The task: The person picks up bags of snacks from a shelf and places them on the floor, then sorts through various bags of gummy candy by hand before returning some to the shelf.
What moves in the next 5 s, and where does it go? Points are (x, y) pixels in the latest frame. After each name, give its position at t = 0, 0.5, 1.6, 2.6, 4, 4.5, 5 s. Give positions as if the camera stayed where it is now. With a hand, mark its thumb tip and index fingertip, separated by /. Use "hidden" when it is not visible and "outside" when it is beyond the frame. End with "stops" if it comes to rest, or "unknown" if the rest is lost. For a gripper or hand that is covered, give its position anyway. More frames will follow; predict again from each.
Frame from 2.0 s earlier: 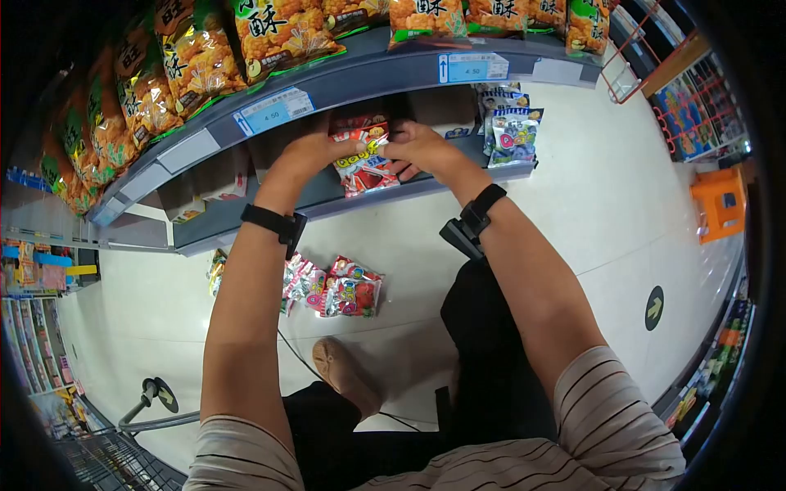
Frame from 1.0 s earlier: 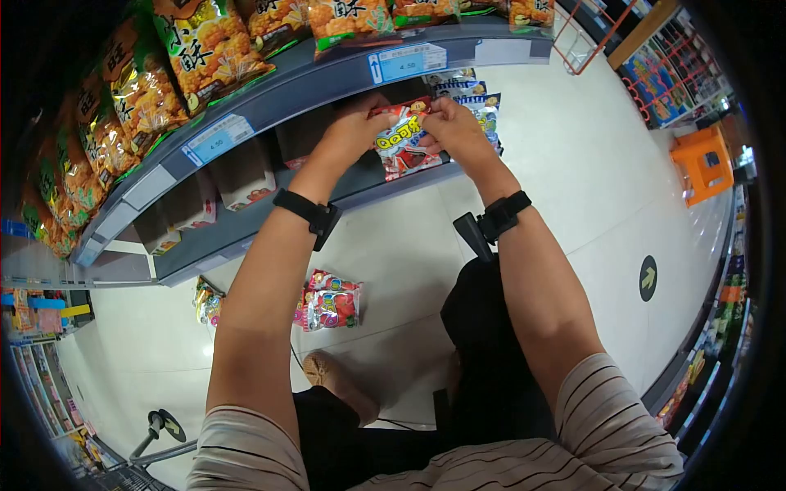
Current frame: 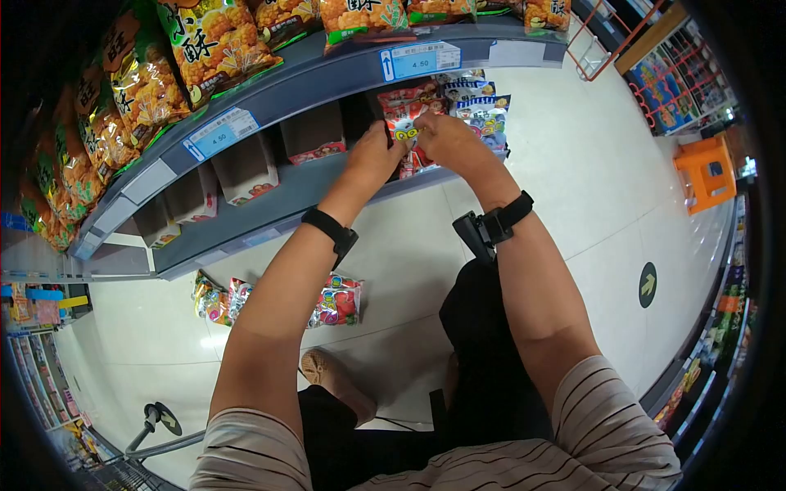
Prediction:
red strawberry gummy bag: (338, 306) (338, 306) (332, 307) (317, 206) (339, 156) (327, 166) (309, 178)
left hand: (408, 144)/(387, 136) (397, 145)/(387, 123) (315, 307)/(303, 295) (308, 179)/(305, 182) (340, 179)/(325, 171) (302, 187)/(296, 196) (310, 278)/(304, 270)
right hand: (424, 132)/(419, 125) (408, 145)/(414, 150) (316, 235)/(317, 233) (336, 192)/(335, 188) (367, 151)/(374, 130) (349, 137)/(347, 134) (315, 166)/(307, 166)

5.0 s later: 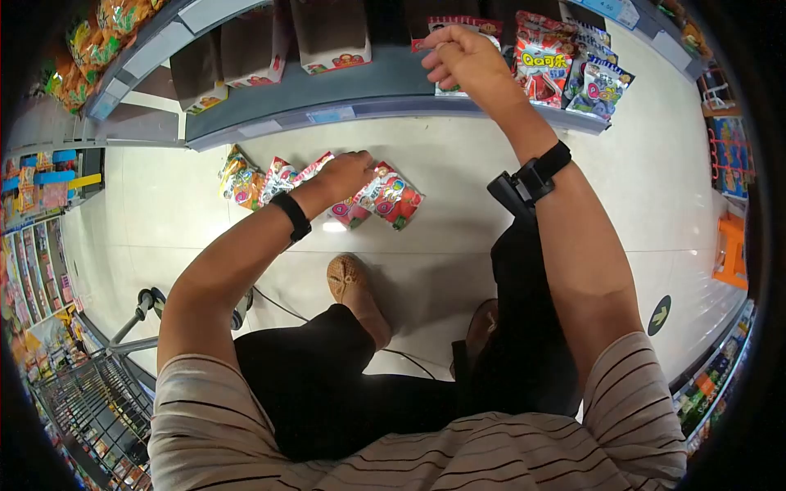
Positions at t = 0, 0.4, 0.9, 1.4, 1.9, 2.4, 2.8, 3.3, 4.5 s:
red strawberry gummy bag: (392, 195) (393, 196) (392, 152) (419, 58) (401, 54) stops
left hand: (373, 174)/(366, 165) (379, 180)/(378, 167) (390, 136)/(380, 136) (401, 65)/(409, 66) (392, 54)/(394, 59) (388, 55)/(373, 66) (360, 60)/(351, 59) (331, 65)/(326, 55) (227, 186)/(229, 195)
right hand: (440, 47)/(426, 46) (475, 33)/(462, 35) (416, 57)/(408, 60) (443, 32)/(432, 37) (489, 27)/(485, 18) (483, 31)/(481, 17) (471, 24)/(464, 15) (438, 30)/(428, 28) (333, 120)/(329, 124)

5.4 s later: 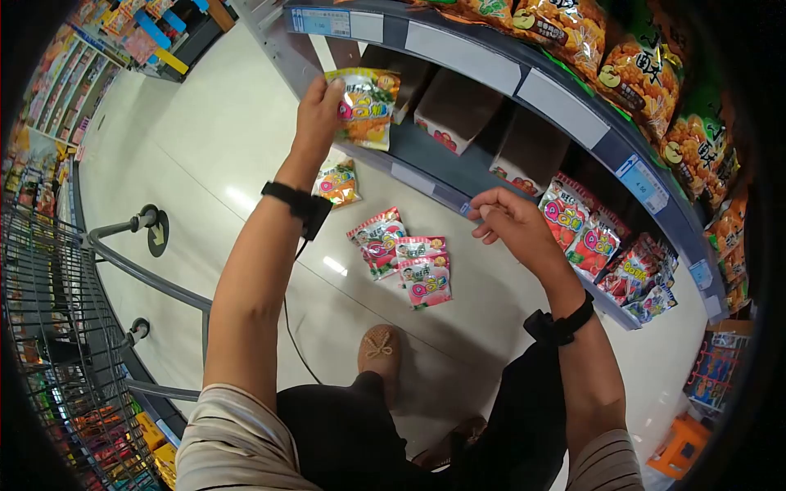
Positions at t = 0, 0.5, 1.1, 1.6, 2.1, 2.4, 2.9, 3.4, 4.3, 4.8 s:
yellow pineapple gummy bag: (335, 182) (335, 182) (335, 182) (335, 182) (341, 182) (338, 175) (314, 183) (363, 165) (457, 183) (452, 170)
left hand: (342, 82)/(347, 83) (352, 79)/(342, 73) (381, 125)/(346, 92) (357, 142)/(339, 120) (341, 188)/(325, 170) (362, 193)/(334, 172) (315, 185)/(317, 181) (321, 160)/(364, 151) (437, 184)/(439, 162) (420, 164)/(421, 169)
right hand: (487, 210)/(475, 209) (477, 198)/(464, 197) (458, 218)/(447, 218) (542, 257)/(531, 257) (594, 403)/(585, 398) (614, 448)/(606, 437) (565, 341)/(548, 334) (432, 211)/(418, 207) (462, 184)/(447, 173) (463, 183)/(452, 174)

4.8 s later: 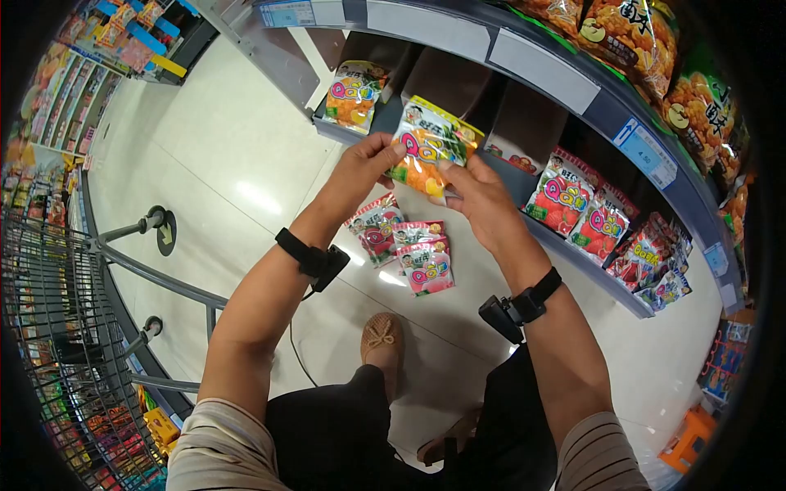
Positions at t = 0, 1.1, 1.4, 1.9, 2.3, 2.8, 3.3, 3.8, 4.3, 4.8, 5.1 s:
yellow pineapple gummy bag: (434, 150) (402, 113) stops
red and white lychee gummy bag: (376, 228) (376, 228) (376, 228) (379, 228) (381, 227) (392, 218) (403, 200) (420, 188) (455, 195) (460, 133) (460, 133)
left hand: (402, 146)/(406, 152) (369, 138)/(362, 126) (367, 201)/(358, 190) (365, 214)/(360, 211) (361, 214)/(360, 211) (369, 145)/(380, 146) (388, 144)/(426, 149) (402, 145)/(445, 153) (438, 158)/(459, 157) (440, 115)/(439, 111) (433, 152)/(433, 130)
right hand: (447, 163)/(439, 154) (465, 177)/(457, 169) (463, 182)/(452, 180) (464, 187)/(453, 185) (464, 190)/(453, 189) (443, 193)/(424, 202) (438, 207)/(421, 208) (456, 194)/(434, 192) (466, 186)/(435, 191) (505, 157)/(486, 153) (497, 159)/(480, 155)

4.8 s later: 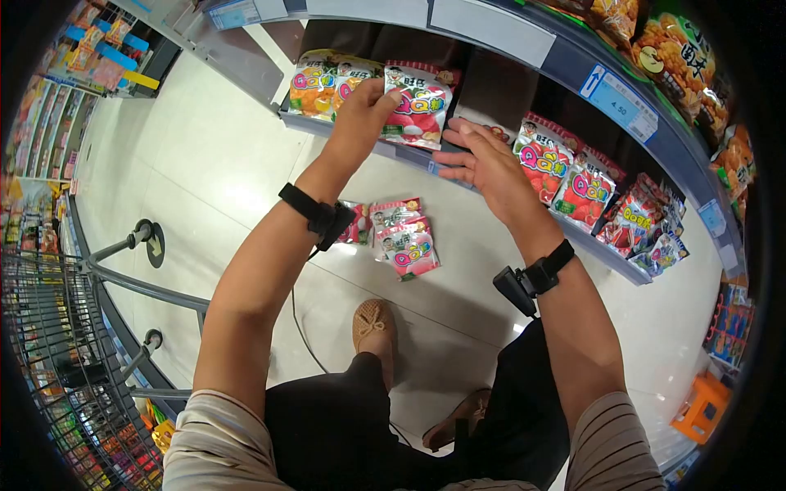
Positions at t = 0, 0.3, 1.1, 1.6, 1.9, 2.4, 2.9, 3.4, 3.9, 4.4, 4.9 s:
red and white lychee gummy bag: (351, 223) (351, 223) (351, 223) (345, 230) (343, 233) (354, 234) (449, 166) (452, 137) (458, 135) (475, 136) (480, 130)
left hand: (399, 92)/(399, 88) (396, 130)/(394, 108) (392, 234)/(378, 228) (337, 216)/(318, 200) (327, 210)/(326, 210) (346, 176)/(346, 176) (384, 143)/(395, 147) (440, 174)/(423, 139) (456, 184)/(435, 139) (467, 139)/(462, 113) (450, 171)/(460, 143)
right hand: (469, 126)/(453, 125) (462, 129)/(446, 128) (454, 145)/(437, 158) (455, 154)/(439, 166) (444, 161)/(431, 174) (397, 208)/(393, 189) (463, 158)/(445, 152) (480, 135)/(448, 136) (502, 124)/(448, 135) (526, 134)/(511, 140) (498, 186)/(488, 189)

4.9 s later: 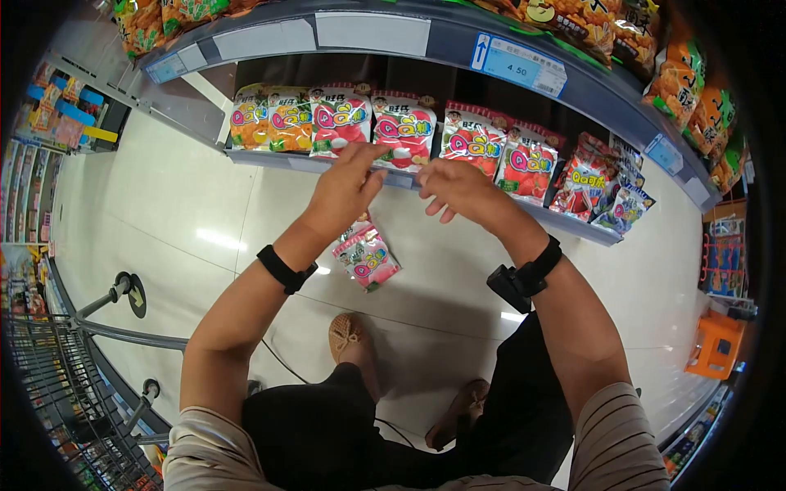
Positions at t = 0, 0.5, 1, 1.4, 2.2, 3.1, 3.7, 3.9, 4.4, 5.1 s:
left hand: (379, 175)/(384, 147) (385, 207)/(395, 166) (372, 230)/(384, 185) (336, 266)/(344, 211) (344, 208)/(356, 167) (352, 211)/(355, 166) (349, 206)/(358, 164) (348, 205)/(358, 164) (347, 200)/(361, 165) (461, 133)/(460, 105)
right hand: (426, 179)/(420, 184) (421, 192)/(420, 176) (435, 194)/(430, 184) (445, 192)/(434, 184) (440, 207)/(425, 174) (437, 214)/(428, 175) (430, 213)/(429, 175) (429, 217)/(427, 176) (433, 216)/(430, 177) (555, 149)/(551, 141)

